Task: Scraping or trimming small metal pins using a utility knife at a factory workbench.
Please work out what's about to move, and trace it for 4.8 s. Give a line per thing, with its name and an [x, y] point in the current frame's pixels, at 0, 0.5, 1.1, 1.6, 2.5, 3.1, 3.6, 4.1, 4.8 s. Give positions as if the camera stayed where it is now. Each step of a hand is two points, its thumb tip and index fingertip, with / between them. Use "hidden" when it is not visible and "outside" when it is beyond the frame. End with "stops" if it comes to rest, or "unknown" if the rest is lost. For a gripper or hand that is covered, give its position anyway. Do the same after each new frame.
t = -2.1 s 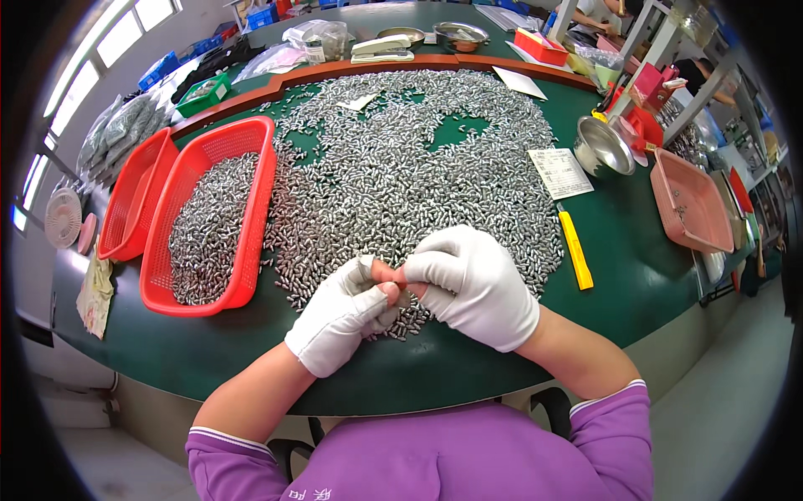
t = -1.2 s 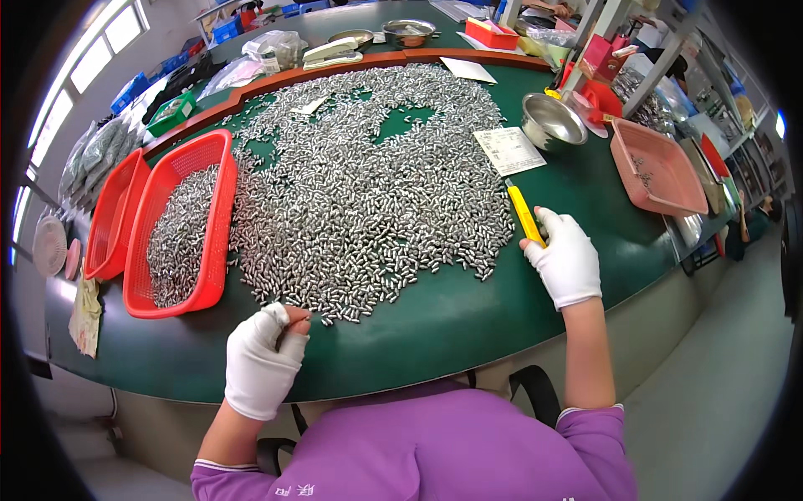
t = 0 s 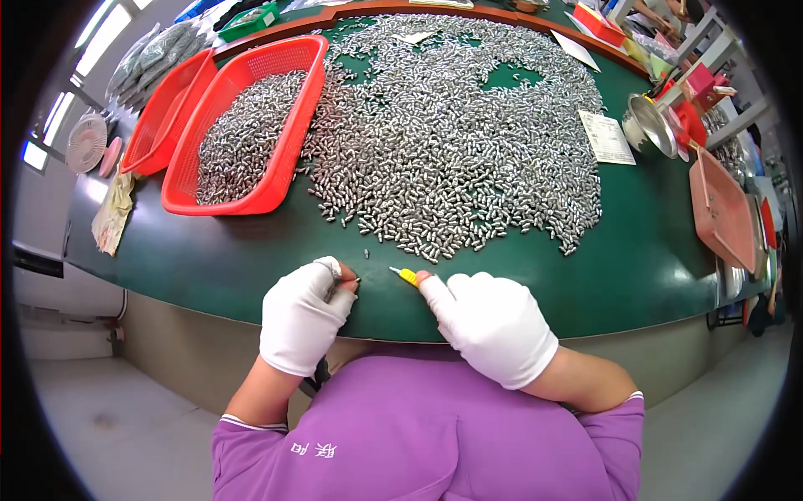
yellow utility knife: [409, 277] [375, 287] [369, 284] [368, 283] [627, 187] [630, 194] stops
left hand: [348, 287]/[345, 282] [349, 288]/[345, 287] [350, 290]/[343, 288] [348, 291]/[340, 291] [370, 141]/[368, 153] [396, 175]/[405, 170] [440, 215]/[439, 210] [434, 202]/[436, 205] [413, 184]/[422, 184]
right hand: [446, 313]/[427, 277] [410, 323]/[388, 288] [408, 319]/[382, 285] [407, 322]/[382, 288] [617, 194]/[624, 174] [457, 195]/[459, 192] [444, 218]/[446, 205] [450, 210]/[453, 192] [474, 185]/[475, 175]

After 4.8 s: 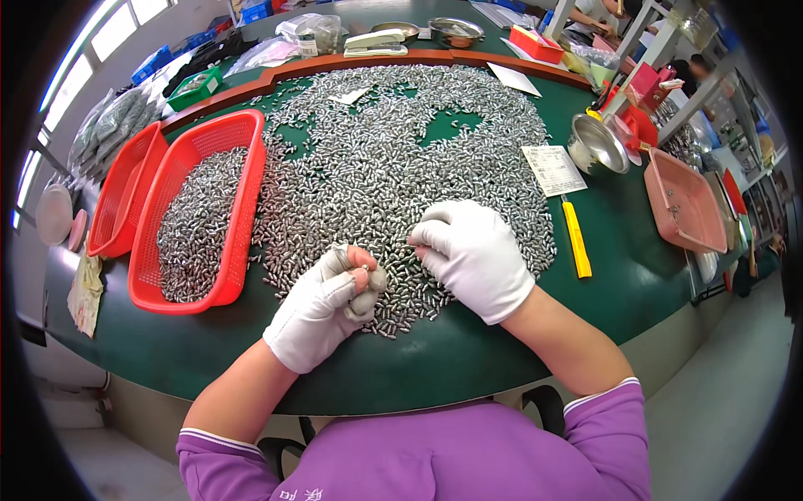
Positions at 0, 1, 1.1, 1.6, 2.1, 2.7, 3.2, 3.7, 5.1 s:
yellow utility knife: [576, 237] [576, 237] [576, 237] [590, 236] [405, 359] [389, 368] [348, 368] [346, 370] [579, 248]
small metal pin: hidden [364, 270] [346, 261] [337, 335] [339, 367] [340, 367] [340, 365] [341, 367] hidden
left hand: [357, 269]/[366, 264] [359, 270]/[364, 273] [338, 256]/[344, 263] [333, 340]/[328, 335] [335, 374]/[330, 369] [333, 373]/[330, 368] [332, 372]/[327, 371] [331, 373]/[326, 372] [343, 252]/[350, 242]
right hand: [421, 251]/[420, 241] [500, 196]/[503, 168] [563, 207]/[577, 179] [591, 262]/[597, 222] [447, 374]/[421, 360] [432, 374]/[403, 351] [397, 392]/[364, 367] [396, 393]/[360, 367] [437, 251]/[439, 247]

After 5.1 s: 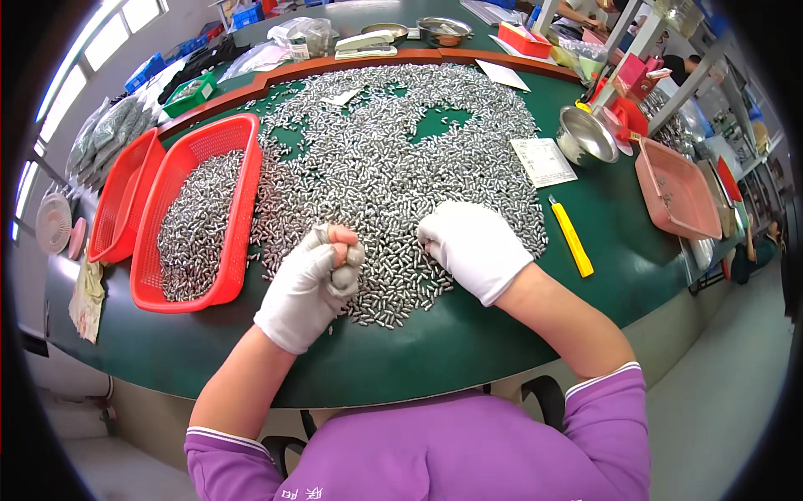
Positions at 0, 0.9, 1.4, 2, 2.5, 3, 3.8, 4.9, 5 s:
left hand: [337, 247]/[343, 238] [384, 281]/[385, 276] [377, 283]/[389, 272] [385, 290]/[385, 279] [387, 284]/[392, 275] [387, 289]/[394, 275] [387, 290]/[393, 285] [373, 273]/[386, 275] [372, 273]/[385, 275]
right hand: [429, 245]/[431, 241] [426, 254]/[418, 231] [413, 263]/[415, 252] [395, 295]/[392, 275] [421, 268]/[419, 254] [401, 282]/[405, 267] [412, 253]/[418, 229] [404, 291]/[404, 271] [404, 290]/[404, 270]

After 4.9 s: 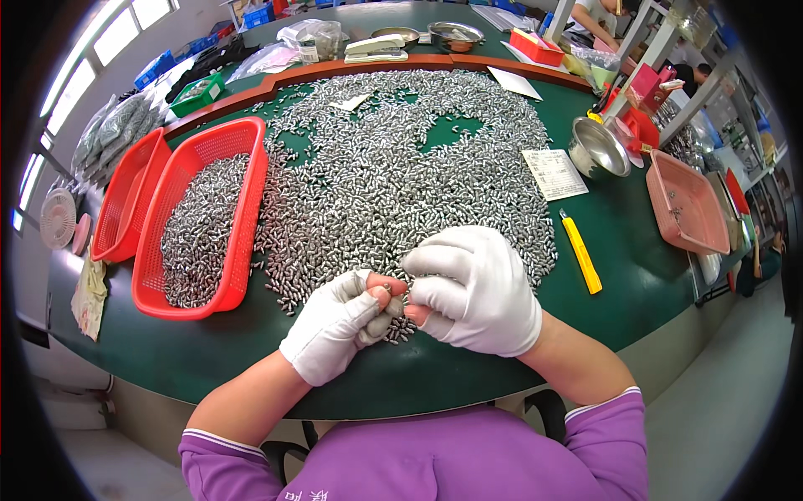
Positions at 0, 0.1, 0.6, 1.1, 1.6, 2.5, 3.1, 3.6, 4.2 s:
left hand: [381, 287]/[394, 288] [380, 286]/[393, 288] [382, 285]/[388, 288] [379, 296]/[388, 296] [372, 295]/[383, 290] [379, 298]/[382, 301] [376, 300]/[373, 304] stops
right hand: [412, 307]/[413, 288] [412, 306]/[413, 287] [411, 307]/[416, 293] [401, 307]/[413, 296] [404, 310]/[406, 297] [398, 308]/[404, 291] [407, 291]/[414, 279] [413, 263]/[422, 257] [431, 255]/[436, 250]

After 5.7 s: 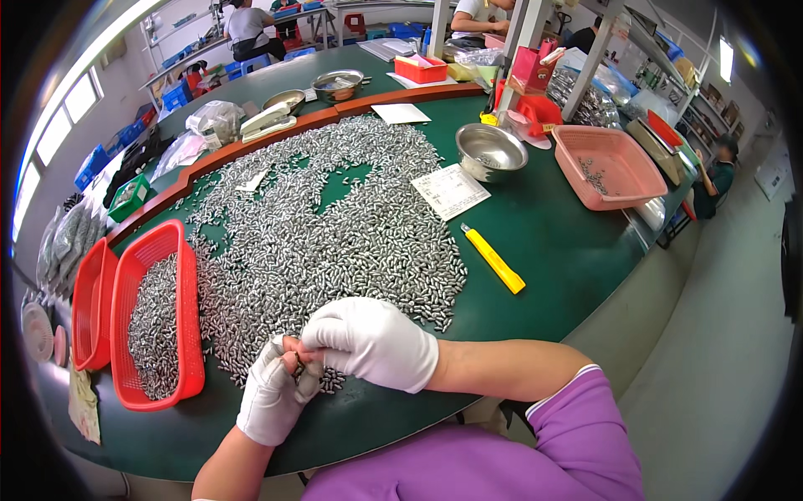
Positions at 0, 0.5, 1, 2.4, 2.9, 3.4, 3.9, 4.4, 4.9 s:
left hand: [290, 356]/[298, 351] [305, 367]/[301, 354] [291, 353]/[300, 356] [310, 353]/[312, 350] [300, 345]/[311, 348] [302, 358]/[303, 355] stops
right hand: [314, 359]/[305, 346] [315, 366]/[312, 351] [312, 362]/[301, 350] [334, 330]/[321, 302] [362, 291]/[363, 282] [359, 288]/[362, 282] [321, 351]/[318, 340] [318, 361]/[310, 347] [318, 360]/[307, 349]

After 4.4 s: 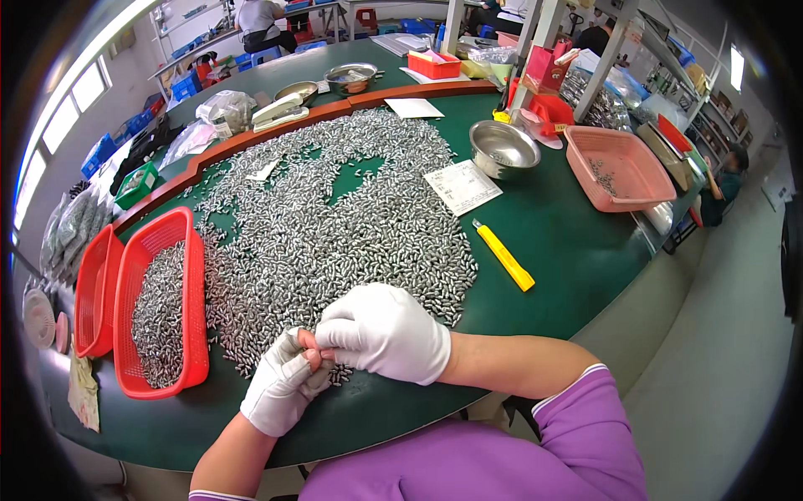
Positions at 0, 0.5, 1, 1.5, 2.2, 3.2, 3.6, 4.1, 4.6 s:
yellow utility knife: [503, 256] [503, 256] [503, 256] [503, 256] hidden [535, 223] [480, 298] [327, 402] [312, 408]
small metal pin: hidden hidden hidden [306, 341] [289, 326] hidden hidden [303, 411] [306, 409]
left hand: [313, 353]/[312, 349] [311, 356]/[316, 349] [306, 348]/[313, 346] [299, 344]/[304, 341] [282, 329]/[286, 329] [142, 300]/[142, 299] [159, 346]/[153, 347] [301, 418]/[291, 416] [298, 416]/[292, 414]
right hand: [327, 353]/[319, 339] [327, 352]/[315, 341] [327, 347]/[315, 337] [342, 317]/[331, 294] [452, 227]/[457, 200] [539, 222]/[528, 208] [479, 318]/[462, 281] [375, 419]/[335, 397] [357, 426]/[322, 403]

